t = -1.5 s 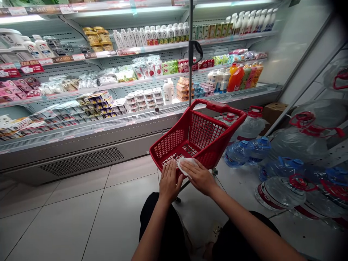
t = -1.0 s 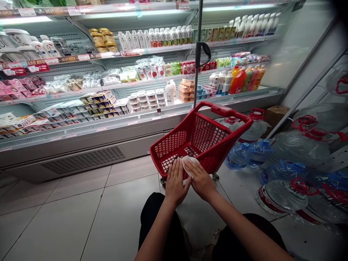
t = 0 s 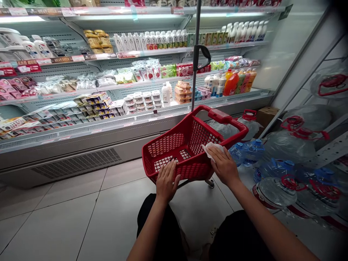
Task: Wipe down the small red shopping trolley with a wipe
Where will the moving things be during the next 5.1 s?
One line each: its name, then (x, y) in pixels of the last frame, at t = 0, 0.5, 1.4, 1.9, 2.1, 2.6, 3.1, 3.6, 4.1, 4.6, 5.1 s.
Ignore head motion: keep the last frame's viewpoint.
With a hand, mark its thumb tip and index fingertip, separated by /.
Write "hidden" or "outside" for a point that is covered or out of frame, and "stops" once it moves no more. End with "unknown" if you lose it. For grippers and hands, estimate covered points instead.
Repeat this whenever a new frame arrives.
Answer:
white wipe: (210, 149) (225, 144) (232, 136) (233, 137) (207, 155) (207, 155) (206, 152) (213, 148) (219, 141) (206, 149) (198, 160)
left hand: (179, 174)/(178, 160) (191, 173)/(190, 158) (204, 173)/(200, 156) (204, 173)/(201, 156) (204, 173)/(200, 156) (207, 173)/(200, 156) (199, 178)/(195, 161) (202, 179)/(196, 161) (194, 184)/(190, 165) (194, 184)/(191, 165) (199, 184)/(195, 165)
right hand: (211, 160)/(206, 148) (225, 155)/(220, 142) (231, 148)/(226, 135) (231, 148)/(228, 135) (212, 162)/(206, 151) (212, 163)/(205, 152) (208, 162)/(203, 151) (214, 160)/(209, 149) (221, 151)/(216, 140) (210, 159)/(202, 150) (202, 169)/(196, 158)

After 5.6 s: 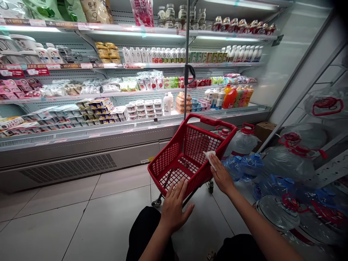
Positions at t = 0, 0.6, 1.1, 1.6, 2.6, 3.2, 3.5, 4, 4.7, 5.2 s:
small red shopping trolley: (190, 159) (184, 161) (182, 159) (187, 160) (194, 160) (194, 158) (194, 160) (195, 160) stops
white wipe: (210, 156) (203, 170) (196, 199) (199, 197) (201, 203) (219, 187) (211, 199) (234, 186) (230, 194) (223, 187)
left hand: (193, 204)/(188, 182) (198, 212)/(195, 189) (191, 205)/(188, 184) (184, 197)/(186, 182) (190, 205)/(194, 179) (193, 197)/(194, 180) (204, 207)/(201, 187) (202, 189)/(203, 173) (192, 178)/(195, 165) (188, 176)/(191, 163)
right hand: (212, 167)/(210, 155) (206, 182)/(198, 171) (201, 215)/(193, 200) (204, 211)/(195, 194) (212, 211)/(200, 195) (225, 197)/(219, 181) (212, 209)/(210, 191) (235, 195)/(234, 180) (230, 206)/(231, 189) (226, 198)/(225, 181)

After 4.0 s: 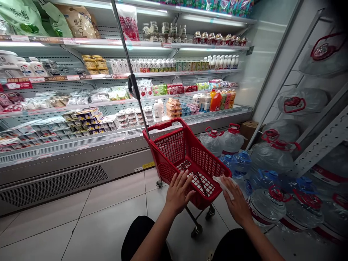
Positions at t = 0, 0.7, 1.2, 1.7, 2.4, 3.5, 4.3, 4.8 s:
white wipe: (223, 184) (220, 193) (213, 186) (192, 177) hidden (211, 178) (190, 179) (214, 183)
left hand: (193, 191)/(194, 175) (184, 181)/(186, 168) (180, 179)/(181, 166) (186, 182)/(189, 168) (183, 184)/(185, 164) (181, 182)/(181, 167) (181, 181)/(181, 164) (179, 181)/(180, 167)
right hand: (224, 193)/(222, 178) (221, 204)/(220, 187) (216, 197)/(214, 180) (190, 185)/(188, 171) unknown

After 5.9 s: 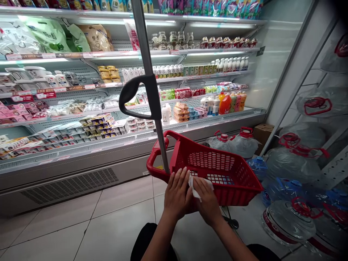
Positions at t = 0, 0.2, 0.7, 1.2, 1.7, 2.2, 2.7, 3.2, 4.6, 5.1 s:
small red shopping trolley: (203, 170) (200, 170) (196, 168) (194, 167) (195, 166) (200, 170) (200, 167) (197, 171) (192, 169) (186, 169)
white wipe: (197, 185) (224, 190) (203, 186) (219, 192) (230, 192) (209, 193) (204, 197) (232, 206) (222, 205) (197, 231)
left hand: (189, 187)/(191, 171) (183, 183)/(185, 168) (190, 189)/(192, 174) (191, 187)/(193, 173) (192, 184)/(193, 170) (202, 194)/(204, 179) (202, 193)/(202, 179) (196, 195)/(191, 178) (196, 200)/(190, 181) (187, 203)/(183, 185)
right hand: (197, 194)/(194, 179) (220, 196)/(217, 182) (199, 194)/(197, 180) (214, 200)/(211, 184) (230, 201)/(227, 186) (209, 201)/(206, 185) (207, 212)/(204, 195) (231, 216)/(226, 198) (224, 215)/(218, 198) (202, 238)/(187, 222)

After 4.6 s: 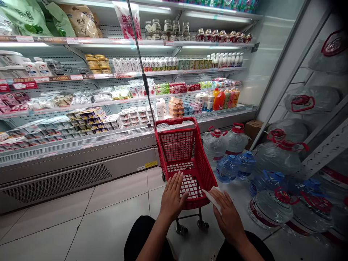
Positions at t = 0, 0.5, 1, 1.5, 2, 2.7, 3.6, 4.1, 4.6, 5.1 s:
white wipe: (212, 196) (188, 221) (180, 202) (191, 174) (189, 179) (196, 171) (219, 162) (204, 168) (195, 173) (192, 173)
left hand: (188, 193)/(183, 175) (179, 196)/(176, 179) (173, 191)/(170, 174) (172, 192)/(168, 175) (179, 199)/(171, 177) (179, 193)/(171, 175) (191, 189)/(187, 172) (191, 187)/(187, 170) (195, 187)/(190, 170) (190, 191)/(187, 174)
right hand: (214, 206)/(209, 190) (193, 228)/(179, 214) (184, 215)/(173, 199) (190, 183)/(183, 172) (191, 188)/(183, 176) (196, 181)/(190, 167) (219, 172)/(214, 157) (208, 177)/(201, 164) (200, 183)/(192, 170) (197, 183)/(189, 170)

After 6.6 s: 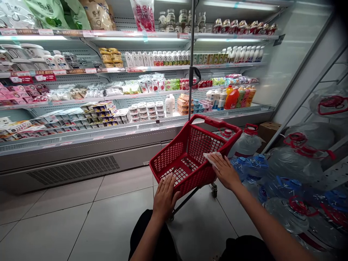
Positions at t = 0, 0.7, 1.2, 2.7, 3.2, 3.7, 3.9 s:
white wipe: (211, 158) (208, 160) (194, 193) (214, 194) (207, 195) (233, 188) (221, 195)
left hand: (178, 190)/(176, 175) (178, 192)/(178, 178) (188, 200)/(185, 181) (191, 200)/(197, 182) (195, 203)/(197, 183) (199, 207)/(207, 189) (207, 211)/(210, 189)
right hand: (212, 167)/(207, 156) (208, 166)/(205, 155) (194, 205)/(188, 190) (213, 203)/(208, 188) (202, 205)/(197, 189) (243, 202)/(229, 185) (221, 211)/(212, 194)

